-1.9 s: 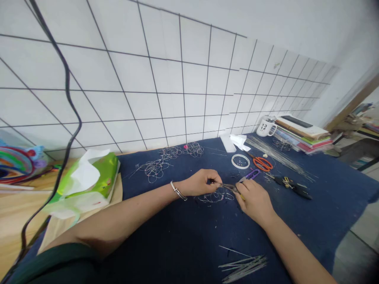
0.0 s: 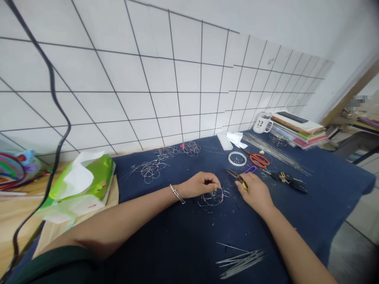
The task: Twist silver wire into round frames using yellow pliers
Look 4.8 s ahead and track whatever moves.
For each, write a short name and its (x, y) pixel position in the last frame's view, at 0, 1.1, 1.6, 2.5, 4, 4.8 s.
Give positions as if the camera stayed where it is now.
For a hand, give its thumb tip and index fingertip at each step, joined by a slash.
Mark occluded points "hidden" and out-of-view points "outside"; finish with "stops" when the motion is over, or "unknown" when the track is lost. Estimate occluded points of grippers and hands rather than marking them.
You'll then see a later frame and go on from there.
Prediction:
yellow-handled pliers: (239, 178) (229, 187) (228, 192) (220, 198) (225, 171) (224, 177)
looped silver wire frame: (211, 196) (206, 191) (203, 193) (204, 190) (208, 189) (213, 196)
left hand: (219, 187)/(218, 189) (214, 179)/(213, 180) (213, 179)/(213, 180) (213, 178)/(213, 179) (213, 179)/(215, 178) (220, 184)/(220, 182)
right hand: (240, 183)/(240, 180) (232, 194)/(231, 191) (232, 197)/(228, 193) (229, 196)/(226, 197) (223, 174)/(221, 175) (225, 180)/(221, 177)

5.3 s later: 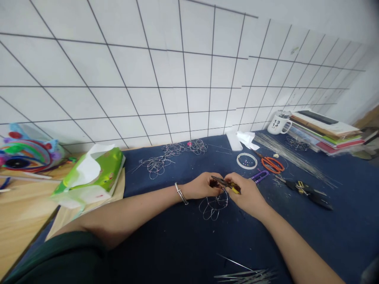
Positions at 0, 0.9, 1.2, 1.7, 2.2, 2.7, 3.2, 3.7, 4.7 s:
yellow-handled pliers: (227, 184) (235, 179) (236, 179) (234, 181) (232, 182) (233, 181) (235, 179) (235, 179) (232, 182)

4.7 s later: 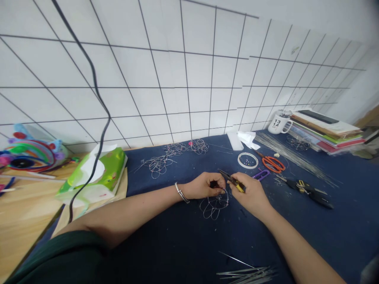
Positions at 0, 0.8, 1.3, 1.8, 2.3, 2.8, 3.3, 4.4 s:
yellow-handled pliers: (233, 181) (236, 180) (238, 180) (238, 180) (238, 179) (242, 178) (242, 188) (242, 190)
looped silver wire frame: (214, 203) (215, 203) (216, 203) (216, 202) (215, 200) (215, 198) (216, 194) (215, 199)
left hand: (224, 193)/(224, 190) (224, 193)/(223, 189) (224, 190)/(225, 189) (224, 190)/(227, 190) (225, 191)/(228, 190) (224, 187)/(224, 187) (223, 184)/(224, 185) (223, 189)/(224, 190)
right hand: (235, 186)/(231, 185) (234, 185)/(231, 184) (234, 184)/(232, 181) (234, 184)/(232, 182) (233, 183)/(231, 181) (239, 180)/(237, 177) (248, 190)/(242, 185) (248, 193)/(241, 189)

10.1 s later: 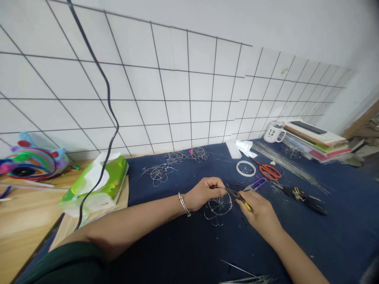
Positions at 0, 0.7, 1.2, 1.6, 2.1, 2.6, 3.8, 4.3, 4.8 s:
yellow-handled pliers: (240, 198) (239, 197) (242, 197) (243, 197) (242, 197) (242, 197) (245, 205) (242, 205) (241, 209)
looped silver wire frame: (219, 206) (221, 205) (222, 206) (225, 207) (216, 205) (216, 204) (221, 197) (224, 199) (225, 201)
right hand: (242, 202)/(237, 195) (243, 201)/(241, 196) (245, 201)/(242, 195) (245, 200)/(241, 196) (243, 202)/(240, 197) (242, 201)/(239, 197) (246, 210)/(246, 202) (242, 211)/(244, 207) (240, 216)/(242, 210)

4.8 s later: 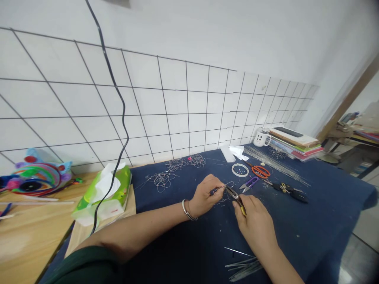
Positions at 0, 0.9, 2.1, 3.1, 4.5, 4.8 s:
yellow-handled pliers: (238, 200) (239, 202) (241, 206) stops
looped silver wire frame: (225, 194) (224, 199) (226, 203) (226, 202) (226, 204) (226, 206)
left hand: (223, 189)/(226, 189) (224, 192)/(229, 193) (225, 198)/(229, 196) (225, 195)/(228, 198) (225, 196)/(227, 199) (224, 197)/(226, 201)
right hand: (238, 204)/(239, 200) (240, 208)/(241, 202) (242, 212)/(243, 203) stops

